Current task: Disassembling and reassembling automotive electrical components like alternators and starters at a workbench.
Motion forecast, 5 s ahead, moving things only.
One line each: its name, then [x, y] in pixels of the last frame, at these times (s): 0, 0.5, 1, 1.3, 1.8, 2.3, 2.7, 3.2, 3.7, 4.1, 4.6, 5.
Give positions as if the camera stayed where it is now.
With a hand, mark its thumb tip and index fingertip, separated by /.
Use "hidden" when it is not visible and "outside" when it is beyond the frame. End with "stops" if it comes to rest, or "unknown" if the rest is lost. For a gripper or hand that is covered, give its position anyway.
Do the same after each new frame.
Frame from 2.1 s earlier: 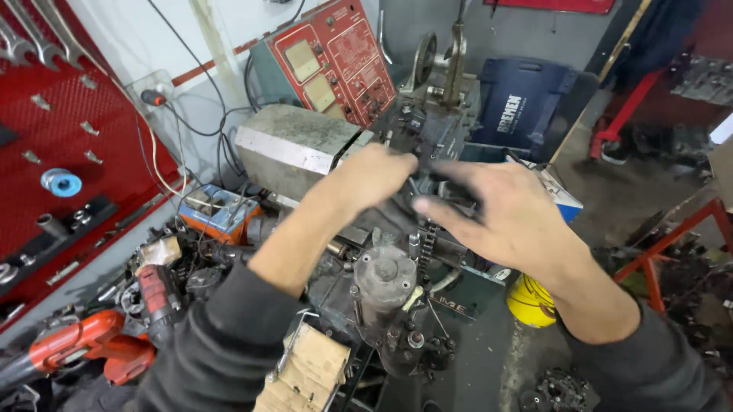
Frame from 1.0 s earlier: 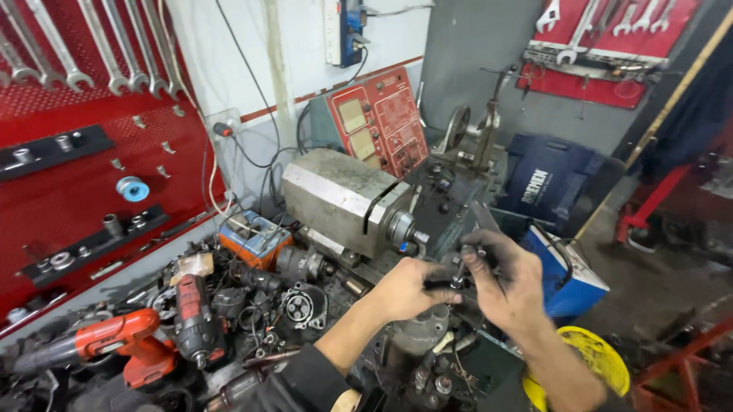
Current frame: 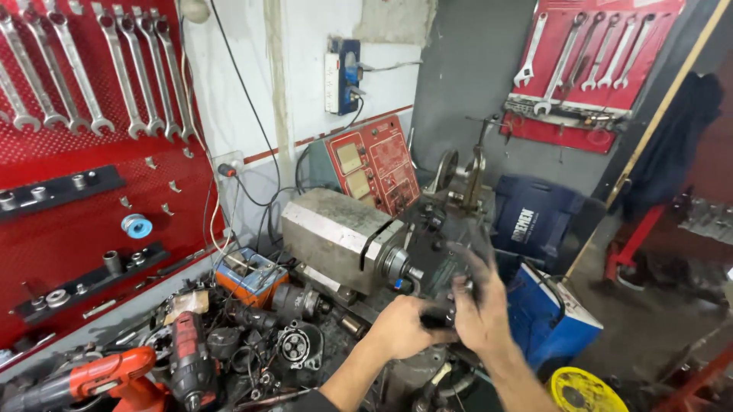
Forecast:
metal T-handle socket wrench: [460, 292] [453, 286] [454, 282] [451, 284] [472, 287] [480, 273] [429, 289] [401, 300] [392, 312] [387, 340] [385, 329] [383, 318]
left hand: [454, 341]/[452, 317] [433, 334]/[436, 312] [437, 328]/[439, 310] [455, 319]/[454, 303] [457, 330]/[454, 295] [451, 338]/[443, 316] [405, 290]/[407, 283] [381, 329]/[383, 308] [386, 344]/[387, 312] [389, 253]/[411, 249] [372, 309]/[353, 278] [385, 352]/[375, 334]
right hand: [457, 274]/[451, 251] [454, 244]/[432, 244] [458, 268]/[434, 270] [453, 281]/[446, 274] [448, 305]/[444, 289] [446, 277]/[446, 258] [429, 286]/[417, 278] [386, 294]/[379, 288] [387, 295]/[383, 272] [393, 300]/[401, 288] [377, 323]/[380, 285] [422, 304]/[417, 326]

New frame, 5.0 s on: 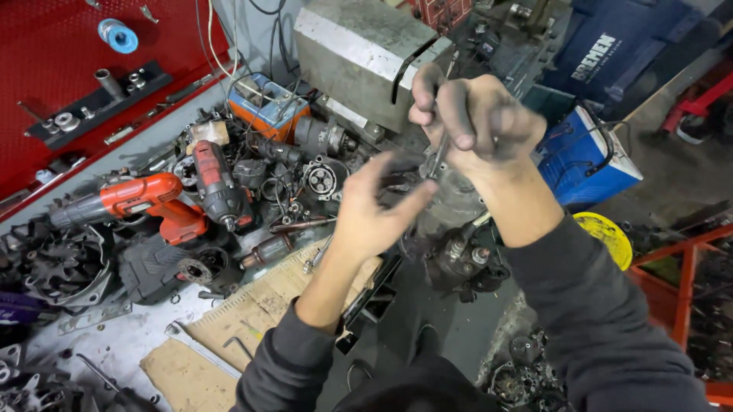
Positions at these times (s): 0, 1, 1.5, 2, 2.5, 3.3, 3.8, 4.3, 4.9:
metal T-handle socket wrench: [441, 143] [444, 148] [443, 151] [448, 150] [452, 149] [461, 119] [450, 107] [454, 111] [459, 117]
left hand: [428, 188]/[417, 168] [422, 195]/[428, 145] [439, 197]/[454, 158] [439, 196]/[448, 161] [427, 197]/[436, 154] [500, 148]/[419, 124] [478, 105]/[446, 90] [512, 119]/[514, 102] [457, 154]/[421, 91]
right hand: [509, 122]/[486, 157] [395, 156]/[425, 140] [447, 139]/[440, 117] [423, 135]/[422, 79] [493, 74]/[475, 77] [481, 137]/[449, 124] [457, 125]/[457, 87] [520, 190]/[508, 157] [474, 136]/[459, 91]

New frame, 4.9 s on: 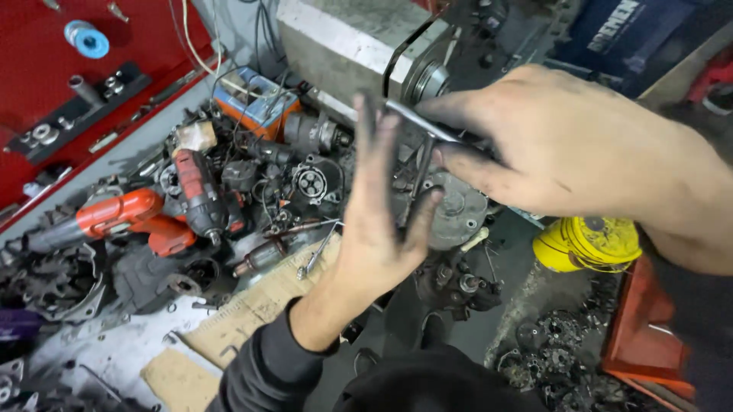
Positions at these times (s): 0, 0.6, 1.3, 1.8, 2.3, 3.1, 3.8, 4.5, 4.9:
metal T-handle socket wrench: [428, 140] [420, 168] [409, 163] [424, 145] [404, 90] [417, 119] [426, 142] [415, 150] [431, 167]
left hand: [425, 187]/[376, 119] [426, 206]/[431, 183] [414, 200]/[412, 180] [422, 206]/[418, 179] [395, 184]/[382, 54] [490, 159]/[450, 121] [433, 194]/[414, 146] [353, 189]/[401, 71] [467, 138]/[445, 87]
right hand: [444, 164]/[429, 108] [447, 139]/[418, 128] [388, 186]/[423, 175] [436, 187]/[416, 142] [427, 143]/[427, 133] [446, 179]/[446, 155] [427, 113]/[412, 129] [428, 147]/[414, 139] [422, 189]/[429, 152]

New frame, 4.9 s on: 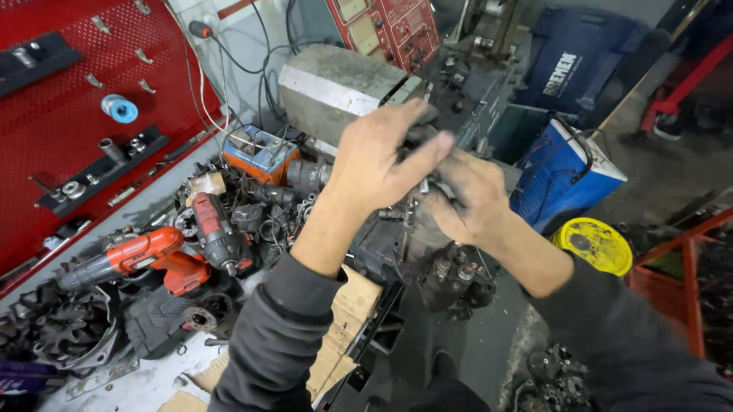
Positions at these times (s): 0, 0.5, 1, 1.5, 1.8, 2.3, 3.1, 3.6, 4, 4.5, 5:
metal T-handle socket wrench: [424, 172] [414, 158] [414, 159] [400, 152] [390, 147] [414, 168] [430, 167] [415, 188] [415, 157] [405, 175] [420, 164]
left hand: [447, 143]/[427, 114] [438, 148]/[387, 153] [420, 210]/[404, 190] [385, 213]/[380, 200] [377, 221]/[376, 214] [393, 219]/[402, 204] [421, 214]/[409, 198] [410, 203]/[405, 179] [398, 146]/[384, 119] [385, 176]/[376, 164] [379, 214]/[381, 206]
right hand: [419, 192]/[421, 163] [447, 130]/[423, 139] [378, 151]/[390, 151] [400, 154]/[406, 133] [367, 173]/[397, 145] [446, 160]/[413, 149] [421, 153]/[431, 130] [404, 156]/[384, 139] [418, 162]/[391, 123] [421, 163]/[397, 128] [424, 164]/[415, 161]

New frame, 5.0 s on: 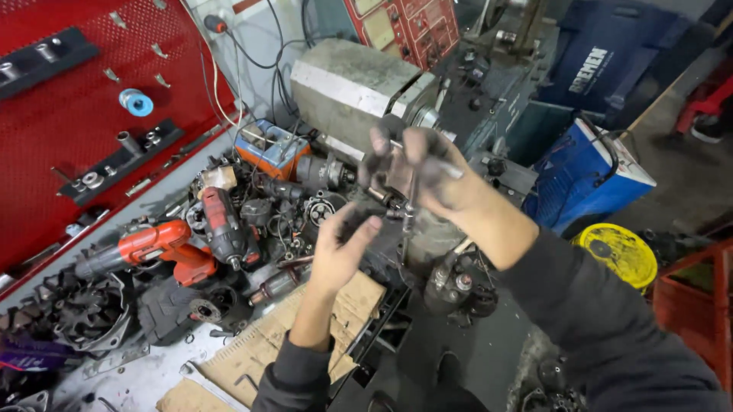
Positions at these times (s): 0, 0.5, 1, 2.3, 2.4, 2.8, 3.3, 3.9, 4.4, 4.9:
left hand: [377, 223]/[381, 214] [411, 223]/[408, 208] [357, 234]/[363, 231] [413, 221]/[410, 194] [414, 220]/[410, 196] [420, 221]/[413, 198] [419, 220]/[412, 199] [400, 240]/[391, 220] [417, 229]/[406, 212] [395, 239]/[388, 229]
right hand: [417, 179]/[411, 174] [415, 214]/[381, 141] [354, 206]/[368, 174] [409, 207]/[393, 158] [403, 208]/[393, 147] [432, 121]/[415, 146] [433, 171]/[436, 143] [449, 167]/[454, 177] [396, 131]/[393, 171] [359, 184]/[362, 165]

